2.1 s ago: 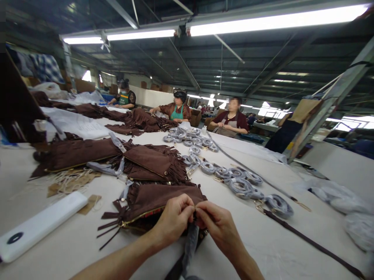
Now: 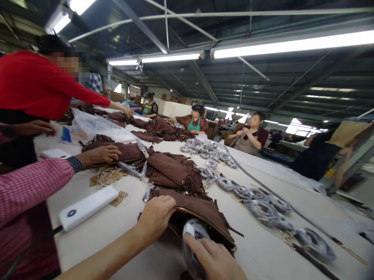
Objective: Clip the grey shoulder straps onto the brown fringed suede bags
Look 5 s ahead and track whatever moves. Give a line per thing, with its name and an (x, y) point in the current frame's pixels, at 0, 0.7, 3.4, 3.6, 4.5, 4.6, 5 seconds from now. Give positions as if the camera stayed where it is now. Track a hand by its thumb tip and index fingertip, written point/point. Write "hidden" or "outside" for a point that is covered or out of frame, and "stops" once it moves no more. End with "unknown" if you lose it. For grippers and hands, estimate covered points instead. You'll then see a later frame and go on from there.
brown fringed suede bag: (196, 218) (185, 210) (118, 137) stops
brown fringed suede bag: (172, 171) (172, 171) (176, 169) (189, 185) (199, 202) stops
left hand: (174, 206)/(173, 212) (144, 226)/(154, 228) (176, 173)/(177, 174) (197, 194)/(196, 195) (168, 225)/(168, 231) (166, 218)/(169, 222) (173, 216)/(175, 217)
right hand: (199, 266)/(183, 238) (196, 245)/(183, 244) unknown

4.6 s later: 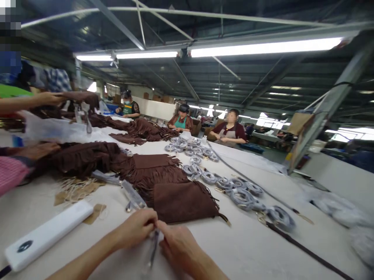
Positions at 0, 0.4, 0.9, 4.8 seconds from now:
brown fringed suede bag: (184, 201) (183, 201) (173, 197) hidden
left hand: (151, 226)/(154, 230) (159, 222)/(161, 222) (151, 213)/(155, 216) (154, 166)/(152, 164)
right hand: (166, 245)/(157, 232) (161, 244)/(164, 240) (248, 213)/(242, 213) unknown

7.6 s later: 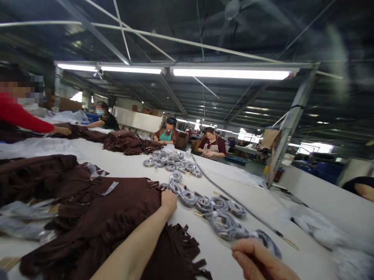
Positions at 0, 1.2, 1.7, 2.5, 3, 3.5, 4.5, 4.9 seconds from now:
brown fringed suede bag: (158, 257) (158, 257) (158, 257) (158, 257) (158, 257) (158, 257) (152, 278) (148, 276)
coiled grey shoulder strap: (174, 187) hidden outside outside outside outside hidden outside
left hand: (183, 198)/(180, 193) outside outside outside outside outside outside outside

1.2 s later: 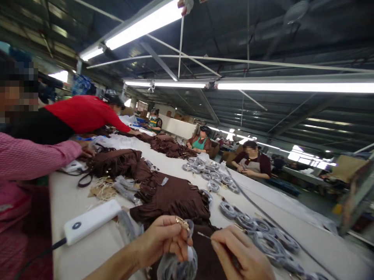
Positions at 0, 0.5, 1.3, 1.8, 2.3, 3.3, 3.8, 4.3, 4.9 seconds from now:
brown fringed suede bag: (196, 253) (196, 253) (196, 253) (196, 253) (196, 253) (201, 259) (199, 256) (199, 253) (199, 250)
coiled grey shoulder strap: (178, 261) (188, 279) (196, 264) (196, 248) outside outside outside outside outside
left hand: (183, 223)/(184, 239) (200, 249)/(199, 249) (208, 246)/(208, 263) (195, 234)/(193, 249) (207, 241)/(207, 263) (174, 279)/(177, 274) (176, 239)/(174, 245) (177, 243)/(189, 235) (175, 238)/(185, 227)
right hand: (217, 243)/(213, 250) (214, 272)/outside (215, 223)/(211, 228) (212, 232)/(208, 241) (212, 249)/(215, 261) outside (208, 271)/outside (213, 262)/(214, 276) (179, 252)/(180, 261)

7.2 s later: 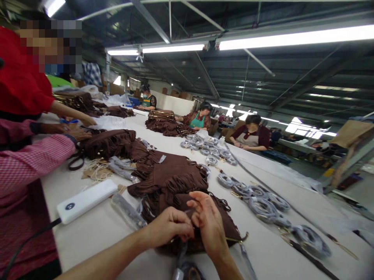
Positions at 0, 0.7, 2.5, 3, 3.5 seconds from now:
coiled grey shoulder strap: (186, 268) (183, 264) (182, 272) (195, 252) hidden
left hand: (193, 233)/(194, 240) (189, 219)/(189, 229) (180, 239)/(185, 226) (181, 221)/(185, 222) (171, 242)/(174, 246)
right hand: (207, 197)/(197, 195) (190, 209)/(186, 213) (189, 260)/(183, 245) (198, 268)/(195, 257) (230, 259)/(223, 262)

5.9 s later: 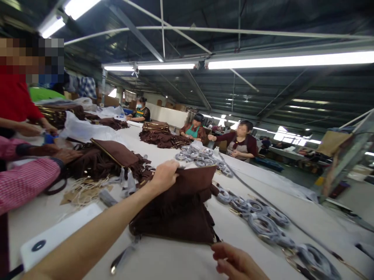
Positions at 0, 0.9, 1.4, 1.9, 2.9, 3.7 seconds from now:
brown fringed suede bag: (184, 189) (204, 250) (197, 242) (194, 238) (185, 237) (181, 236)
left hand: (177, 174)/(177, 171) outside/(175, 250) outside/(175, 258) (186, 242)/(183, 254) (187, 257)/(188, 266) (272, 279)/outside
right hand: (218, 263)/(209, 252) outside outside outside outside outside

